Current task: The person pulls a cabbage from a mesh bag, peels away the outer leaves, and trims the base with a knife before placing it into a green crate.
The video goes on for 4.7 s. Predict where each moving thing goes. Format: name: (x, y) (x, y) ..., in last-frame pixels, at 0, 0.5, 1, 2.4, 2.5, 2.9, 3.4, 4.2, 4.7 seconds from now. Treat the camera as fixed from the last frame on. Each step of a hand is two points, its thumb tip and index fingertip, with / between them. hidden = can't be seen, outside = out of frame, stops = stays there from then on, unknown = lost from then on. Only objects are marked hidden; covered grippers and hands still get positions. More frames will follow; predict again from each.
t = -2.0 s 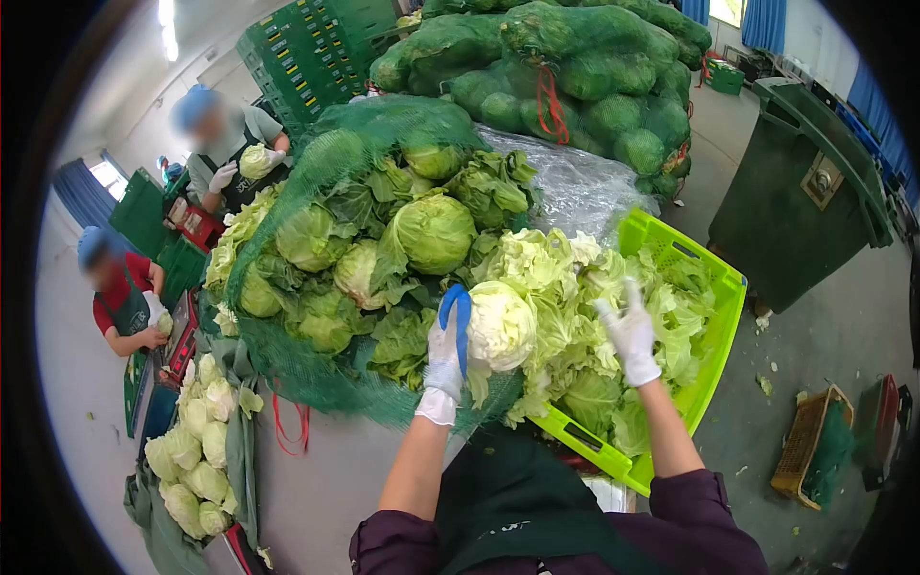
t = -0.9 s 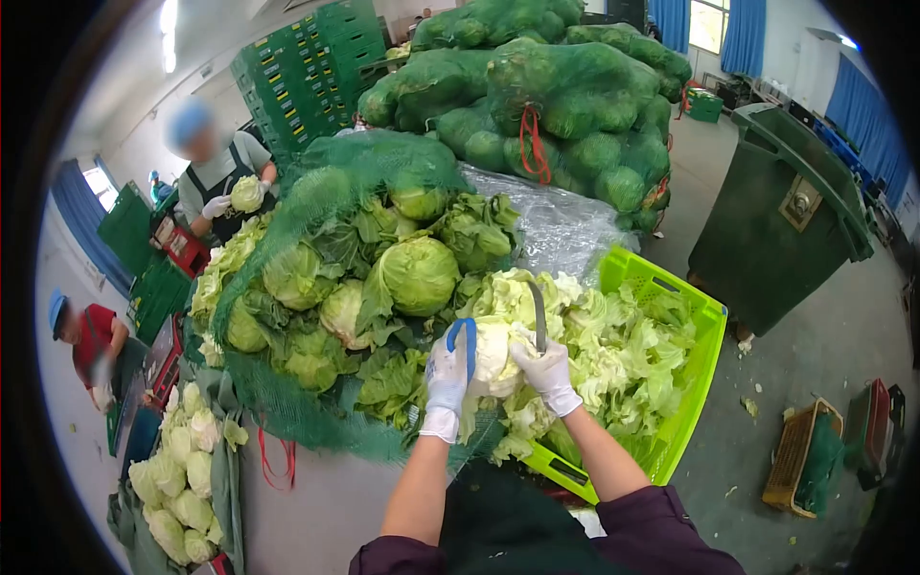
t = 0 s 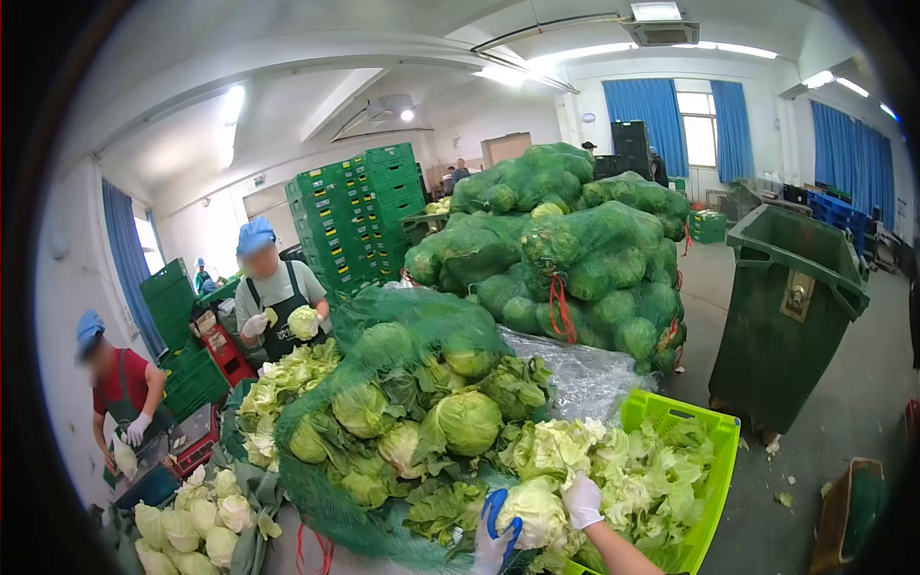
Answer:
pale cabbage head: (532, 515) (530, 528) (500, 505) (536, 495) (549, 491) (550, 485) (545, 489) (531, 505) (508, 515)
trimming knife: (604, 472) (619, 481) (649, 486) (583, 477) (577, 476) (570, 478) (593, 450) (566, 478) hidden
left hand: (522, 522)/(503, 496) (502, 532)/(494, 508) (461, 494)/(486, 486) (535, 496)/(519, 467) (543, 490)/(532, 468) (536, 472)/(532, 461) (519, 486)/(519, 474) (547, 522)/(523, 477) (504, 537)/(478, 495)
right hand: (560, 485)/(574, 482) (600, 502)/(602, 507) (626, 492)/(646, 474) (554, 495)/(576, 469) (575, 488)/(584, 472) (578, 495)/(586, 477) (594, 467)/(587, 483) (546, 504)/(555, 487) (555, 493)/(572, 473)

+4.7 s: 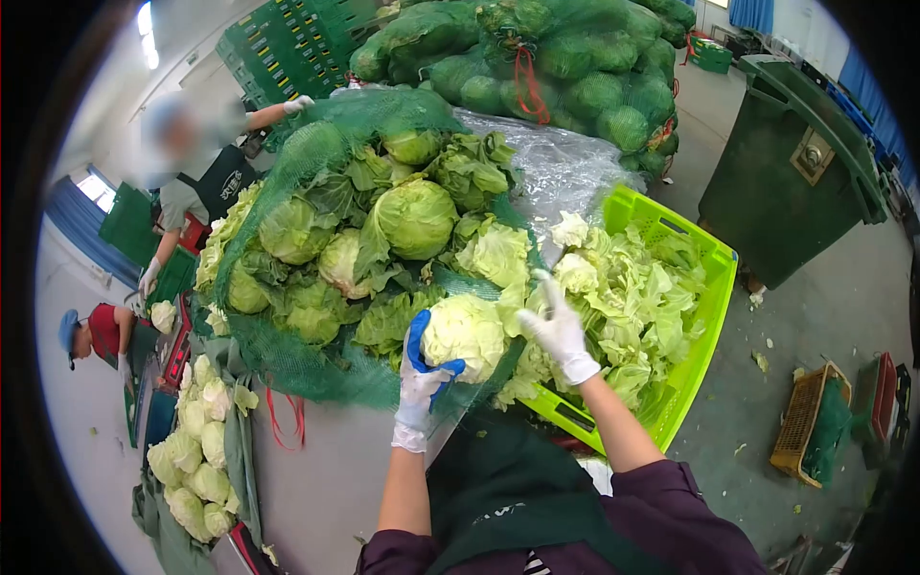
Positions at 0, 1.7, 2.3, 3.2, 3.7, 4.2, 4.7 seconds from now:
pale cabbage head: (463, 338) (396, 374) (372, 402) (371, 406) (217, 422) (182, 418) hidden
trimming knife: hidden (441, 356) (438, 377) (411, 411) (448, 293) hidden hidden
left hand: (460, 369)/(426, 314) (440, 382)/(406, 352) (423, 403)/(396, 379) (401, 414)/(359, 388) (208, 450)/(207, 412) (176, 433)/(180, 409) (332, 397)/(334, 371)
right hand: (519, 309)/(542, 281) (421, 386)/(436, 326) (401, 420)/(404, 370) (411, 411)/(397, 399) (441, 327)/(441, 309) (502, 314)/(511, 312) (560, 358)/(577, 361)

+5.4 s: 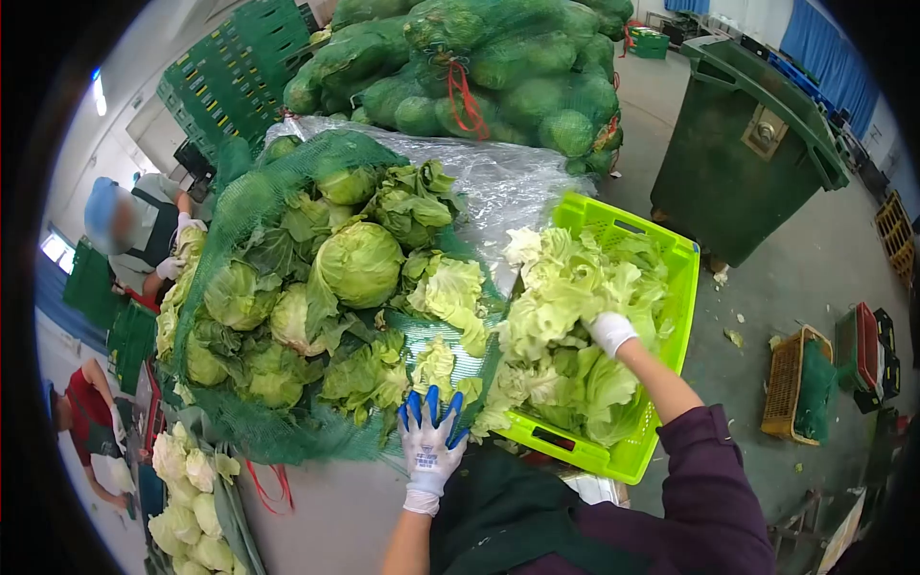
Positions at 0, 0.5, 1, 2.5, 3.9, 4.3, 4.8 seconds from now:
large leafy cabbage head: (358, 263) (358, 263) (358, 263) (407, 310) (439, 342) (461, 334) (399, 331)
left hand: (463, 437)/(459, 400) (549, 441)/(543, 415) (544, 452)/(536, 444) (359, 321)/(350, 299) (406, 304)/(401, 287) (447, 316)/(418, 296) (327, 329)/(347, 313)
right hand: (590, 326)/(585, 321) (620, 303)/(641, 306) (590, 305)/(594, 306) (431, 330)/(439, 332) (498, 366)/(497, 358) (522, 353)/(522, 351) (463, 328)/(474, 323)

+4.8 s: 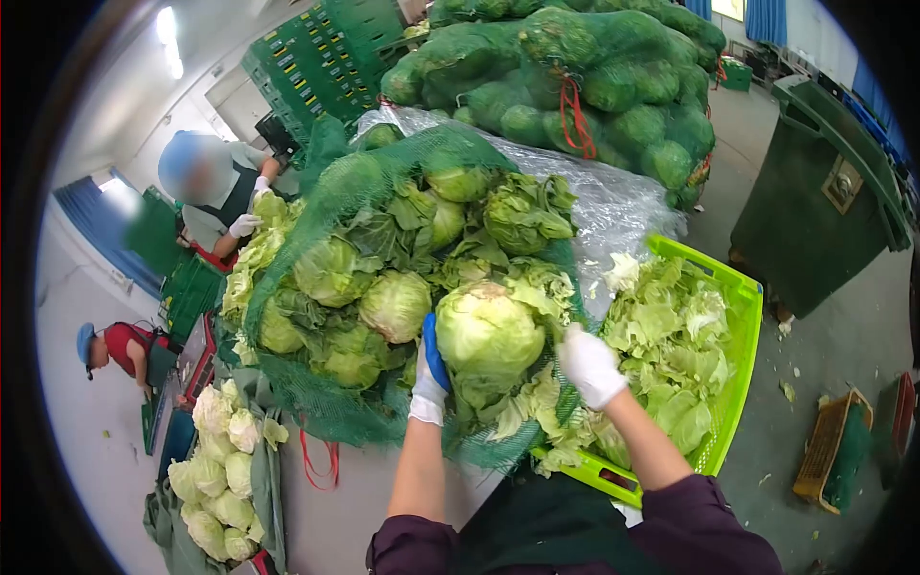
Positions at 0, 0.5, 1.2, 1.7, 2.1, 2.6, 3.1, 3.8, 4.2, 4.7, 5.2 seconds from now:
large leafy cabbage head: (487, 333) (533, 338) (534, 350) (530, 352) (533, 354) (518, 367) (515, 367) (492, 354) (538, 355) (541, 359) (533, 357)
trimming knife: hidden hidden (636, 292) (589, 334) (579, 308) (567, 341) (551, 337) (548, 332) (580, 318) (589, 314) (565, 351)
left hand: (423, 321)/(444, 308) (498, 331)/(495, 306) (499, 351)/(499, 325) (493, 354)/(481, 310) (539, 347)/(512, 306) (534, 380)/(494, 347) (538, 355)/(521, 320) (487, 401)/(458, 373) (539, 335)/(535, 313) (532, 335)/(524, 316) (524, 330)/(515, 316)
right hand: (561, 342)/(572, 339) (641, 324)/(655, 331) (637, 309)/(621, 338) (570, 368)/(571, 352) (583, 319)/(586, 329) (571, 377)/(575, 350) (562, 358)/(579, 339) (524, 382)/(537, 347) (575, 371)/(572, 335) (593, 319)/(604, 317) (575, 375)/(609, 343)

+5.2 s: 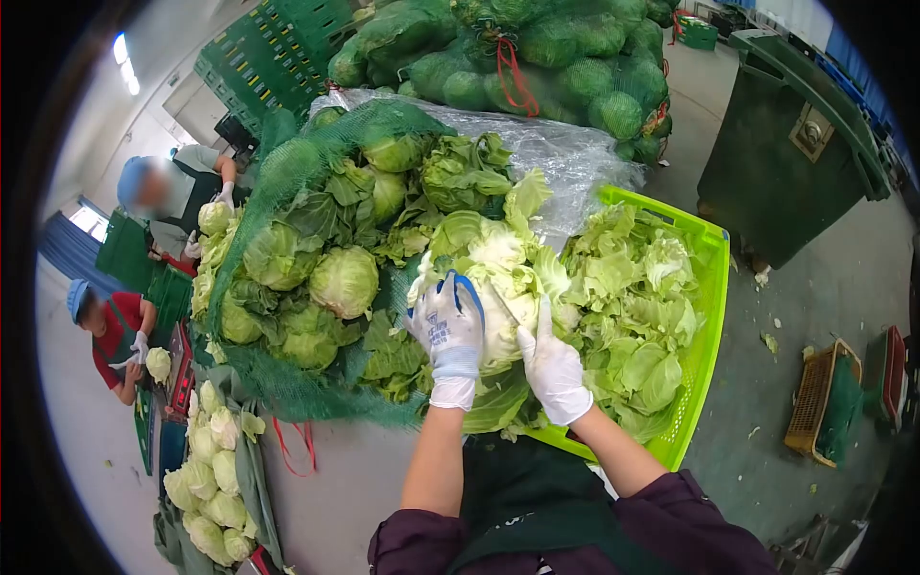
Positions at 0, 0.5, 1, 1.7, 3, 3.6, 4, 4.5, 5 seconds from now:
large leafy cabbage head: (484, 319) (494, 306) (478, 315) (489, 333) (456, 329) (439, 334) (489, 323) (489, 317) (480, 321)
trimming knife: (505, 308) (534, 246) (533, 254) (493, 282) (559, 274) (487, 303) (494, 249) (533, 292) (509, 297)
left hand: (459, 290)/(451, 277) (463, 283)/(451, 271) (487, 293)/(451, 252) (510, 322)/(475, 268) (433, 306)/(412, 290) (382, 321)/(376, 307) (437, 367)/(444, 349) (478, 281)/(470, 260) (469, 281)/(462, 264)
right hand: (517, 332)/(553, 297) (534, 275)/(545, 263) (519, 284)/(537, 288) (478, 305)/(511, 277) (532, 310)/(542, 298) (472, 335)/(483, 334) (496, 283)/(509, 287) (538, 326)/(543, 312) (512, 316)/(539, 301)

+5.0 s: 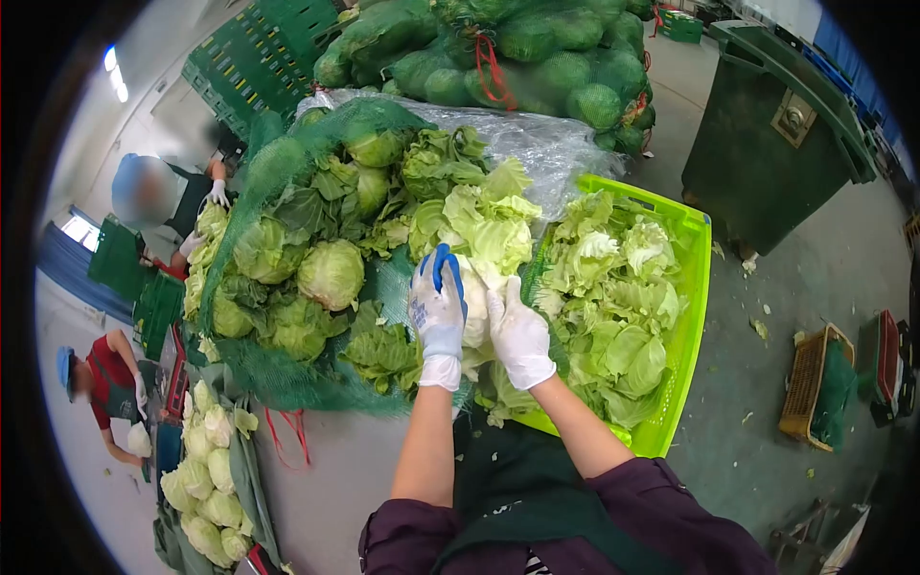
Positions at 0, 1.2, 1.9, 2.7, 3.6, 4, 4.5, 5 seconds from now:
large leafy cabbage head: (460, 303) (444, 333) (413, 354) (411, 344) (428, 343) (459, 295) (466, 296) (471, 351)
trimming knife: (487, 280) (487, 309) hidden hidden (470, 299) (490, 271) (513, 242) (551, 251)
left hand: (447, 265)/(441, 250) (428, 327)/(402, 302) (388, 376)/(369, 335) (437, 369)/(393, 322) (391, 360)/(391, 336) (444, 285)/(428, 259) (444, 284)/(432, 267) (466, 368)/(444, 324)
right hand: (491, 298)/(518, 284) (455, 358)/(476, 326) (476, 334)/(518, 272) (431, 323)/(464, 290) (453, 347)/(465, 299) (500, 301)/(516, 267) (514, 251)/(515, 267) (537, 265)/(564, 253)

